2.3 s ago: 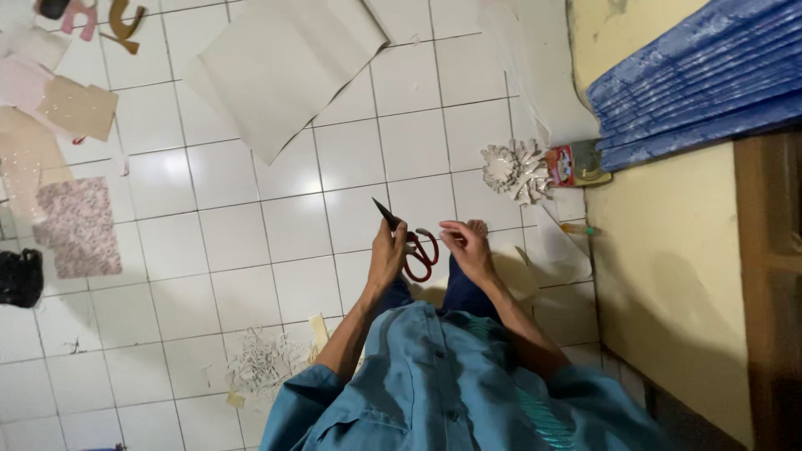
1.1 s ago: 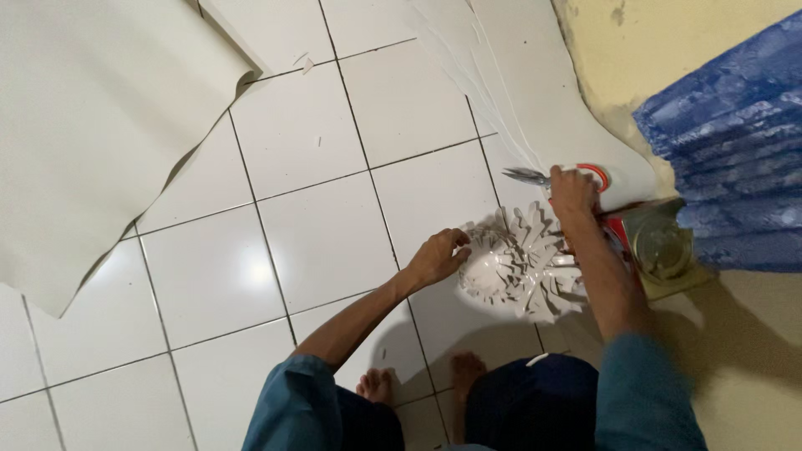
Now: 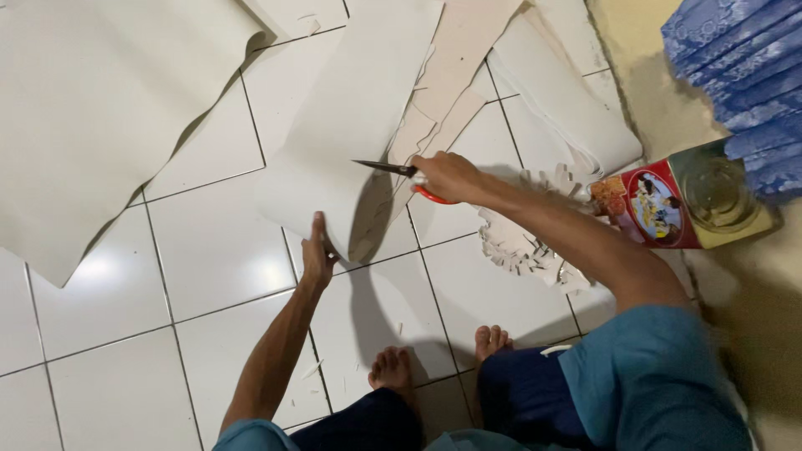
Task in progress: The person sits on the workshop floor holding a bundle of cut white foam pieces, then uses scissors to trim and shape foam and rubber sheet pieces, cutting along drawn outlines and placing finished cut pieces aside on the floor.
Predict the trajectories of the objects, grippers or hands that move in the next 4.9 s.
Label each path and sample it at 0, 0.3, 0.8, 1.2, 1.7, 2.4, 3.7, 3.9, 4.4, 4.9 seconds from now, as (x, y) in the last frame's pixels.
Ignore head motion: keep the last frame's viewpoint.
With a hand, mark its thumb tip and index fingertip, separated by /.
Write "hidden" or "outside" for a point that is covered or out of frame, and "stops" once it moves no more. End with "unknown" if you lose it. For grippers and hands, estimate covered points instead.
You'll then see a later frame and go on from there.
red-handled scissors: (411, 173) (507, 128) (591, 120) outside (328, 190) (430, 151) (400, 248) (414, 208) (400, 270) (354, 310)
folded bundle of white sheet strips: (370, 113) (354, 129) (309, 143) (316, 125) (301, 120) (304, 100) (354, 119) stops
bundle of long beige sheet strips: (564, 100) (564, 100) (537, 52) (557, 41) (387, 122) (396, 114) (377, 184) (372, 213) (376, 264) (347, 295)
left hand: (314, 216)/(327, 225) (276, 220)/(260, 230) (290, 258)/(281, 265) (323, 226)/(288, 239) (324, 246)/(321, 246) (294, 172)/(254, 171) (291, 301)/(288, 275) (284, 367)/(287, 339) outside outside
right hand: (409, 185)/(414, 169) (506, 137)/(513, 124) (589, 123)/(601, 110) (598, 12)/outside (321, 208)/(338, 195) (411, 138)/(420, 150) (399, 253)/(389, 242) (400, 212)/(409, 211) (377, 275)/(386, 269) (338, 327)/(337, 312)

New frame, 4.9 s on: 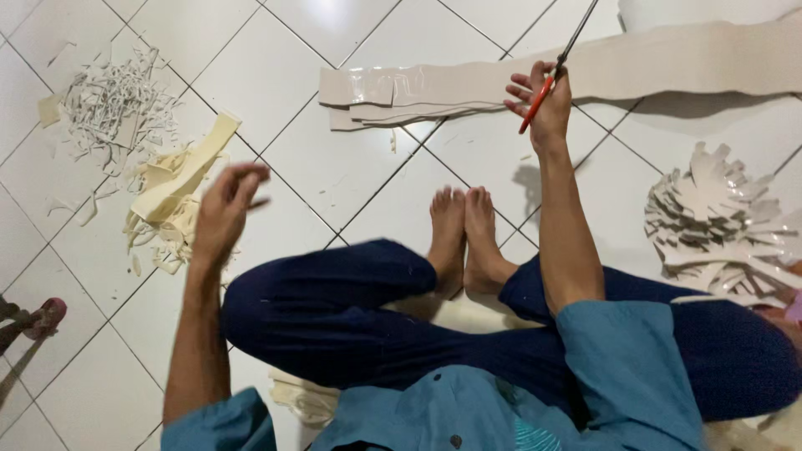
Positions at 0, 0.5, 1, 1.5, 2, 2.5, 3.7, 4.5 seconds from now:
red-handled scissors: (555, 69) (491, 14) (487, 71) (507, 85) (440, 135) (449, 134) (527, 120) (695, 73)
bundle of long beige sheet strips: (589, 73) (589, 73) (589, 73) (589, 73) (589, 73) (589, 73) (588, 54) (659, 77)
left hand: (262, 177)/(268, 169) (452, 225)/(463, 228) (419, 305)/(438, 302) (447, 260)/(441, 252) (422, 222)/(419, 213) (441, 218)/(438, 207) (403, 94)/(378, 67) (496, 126)/(478, 101)
right hand: (541, 56)/(538, 64) (485, 6)/(472, 23) (485, 54)/(470, 71) (507, 81)/(494, 103) (425, 136)/(432, 137) (442, 134)/(443, 137) (507, 126)/(524, 119) (674, 81)/(704, 59)

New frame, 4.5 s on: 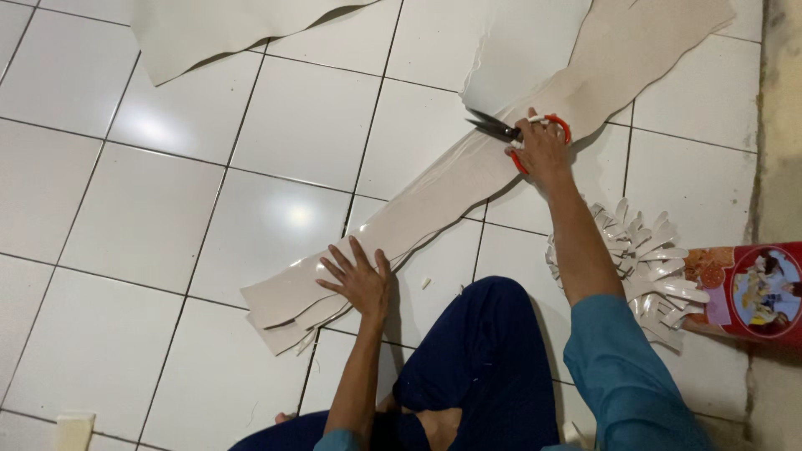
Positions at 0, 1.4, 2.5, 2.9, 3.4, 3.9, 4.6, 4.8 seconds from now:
red-handled scissors: (518, 135) (427, 344) (473, 417) (479, 423) (466, 437) (456, 434) (451, 435) (445, 439)
bundle of long beige sheet strips: (495, 163) (414, 441) stops
single beige strip with drawn outlines: hidden (462, 226) (557, 270) (577, 296) (540, 316) (517, 312) (494, 309) (493, 321)
left hand: (381, 253)/(352, 238) (329, 333)/(328, 317) (417, 374)/(419, 345) (438, 412)/(431, 383) (420, 427)/(414, 400) (407, 424)/(401, 398) (412, 415)/(398, 396) (400, 411)/(390, 386)
right hand: (506, 147)/(517, 122) (424, 350)/(413, 353) (483, 442)/(462, 426) (476, 447)/(466, 437) outside outside/(437, 444) outside outside

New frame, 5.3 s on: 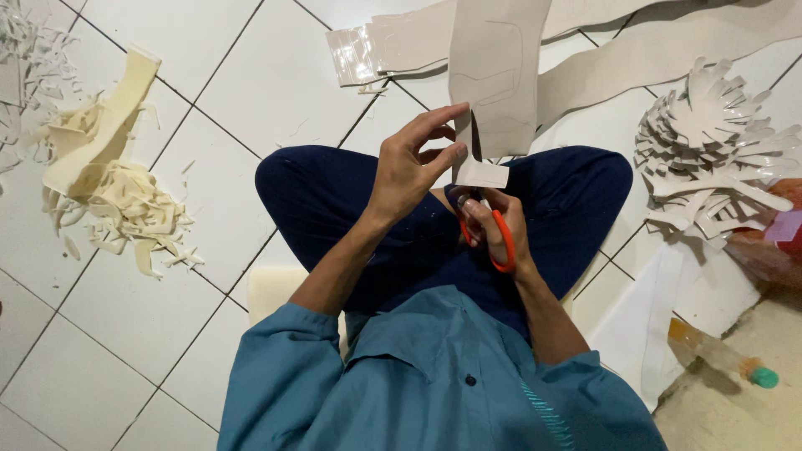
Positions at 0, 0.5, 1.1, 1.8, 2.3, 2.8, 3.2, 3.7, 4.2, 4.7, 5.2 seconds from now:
red-handled scissors: (480, 194) (476, 199) (473, 190) (472, 195) (469, 194) (465, 192) (462, 192) (427, 191) (438, 183) (448, 185) (449, 187)
single beige strip with drawn outlines: (608, 69) (605, 69) (595, 76) (594, 82) (590, 85) (588, 83) (591, 83) (570, 92) (582, 97) (587, 96) (591, 96)
left hand: (466, 151)/(467, 108) (463, 148)/(447, 107) (449, 136)/(445, 119) (439, 140)/(438, 108) (431, 149)/(424, 128) (433, 155)/(423, 137) (429, 157)/(422, 138) (350, 119)/(361, 112) (376, 134)/(388, 126) (395, 125)/(393, 138) (416, 148)/(399, 160)
right hand: (470, 202)/(456, 198) (461, 207)/(456, 211) (465, 199)/(448, 186) (465, 206)/(447, 197) (465, 202)/(445, 202) (460, 199)/(458, 225) (453, 202)/(443, 215) (425, 207)/(416, 214) (431, 194)/(418, 197) (441, 196)/(427, 197) (443, 199)/(436, 204)

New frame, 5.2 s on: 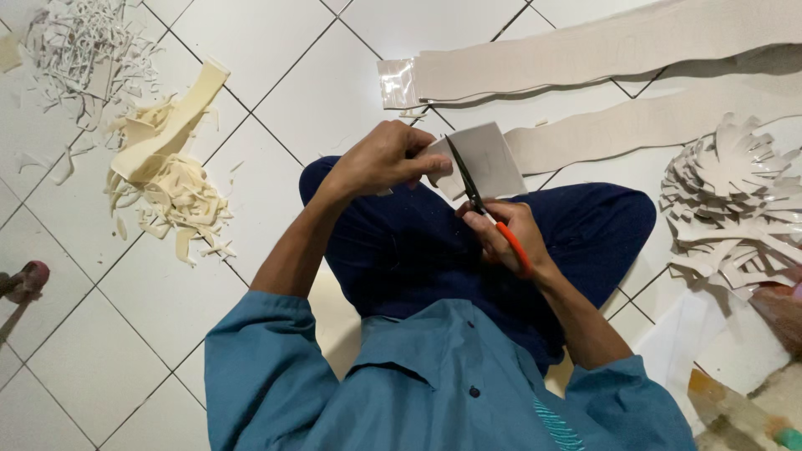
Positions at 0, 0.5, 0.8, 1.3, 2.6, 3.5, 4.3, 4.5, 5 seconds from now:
red-handled scissors: (477, 205) (526, 188) (548, 184) (516, 214) (527, 210) (525, 206) (527, 209) (523, 210) (518, 211)
U-shaped beige cut piece: hidden (450, 201) (475, 161) (463, 135) (484, 170) (482, 177) (476, 144) (478, 137) (506, 131)
left hand: (453, 163)/(434, 174) (470, 181)/(474, 196) (505, 176)/(502, 150) (500, 155)/(493, 112) (511, 175)/(511, 157) (507, 186)/(505, 161) (494, 173)/(493, 145) (489, 164)/(484, 142) (491, 161)/(500, 122)
right hand: (471, 215)/(464, 221) (493, 205)/(500, 189) (512, 194)/(523, 175) (507, 220)/(495, 205) (519, 218)/(497, 219) (508, 212)/(500, 218) (513, 219)/(498, 215) (511, 220)/(497, 219) (506, 218)/(494, 196)

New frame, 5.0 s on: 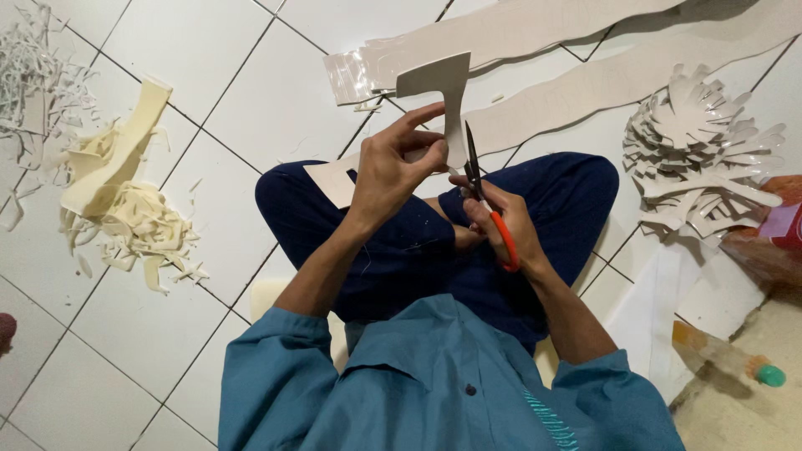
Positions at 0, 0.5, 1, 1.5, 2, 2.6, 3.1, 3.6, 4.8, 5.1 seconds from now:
red-handled scissors: (479, 193) (483, 192) (477, 195) (485, 194) (478, 191) (475, 195) (480, 188) (484, 191) (471, 178) (473, 180)
U-shaped beige cut piece: (452, 113) (458, 118) (451, 125) (467, 144) (467, 175) (471, 186) (475, 201) (449, 198) (412, 163) (411, 152)
left hand: (442, 146)/(445, 105) (451, 150)/(451, 111) (450, 141)/(444, 106) (461, 166)/(460, 133) (452, 145)/(449, 123) (457, 164)/(452, 142) (461, 174)/(461, 150) (452, 170)/(441, 120) (442, 150)/(430, 117) (440, 148)/(439, 114)
right hand: (466, 202)/(454, 180) (472, 201)/(457, 199) (465, 206)/(457, 211) (469, 202)/(465, 215) (464, 204)/(452, 189) (458, 204)/(445, 206) (463, 201)/(458, 201) (474, 207)/(462, 202) (460, 183)/(441, 177) (463, 193)/(450, 190)

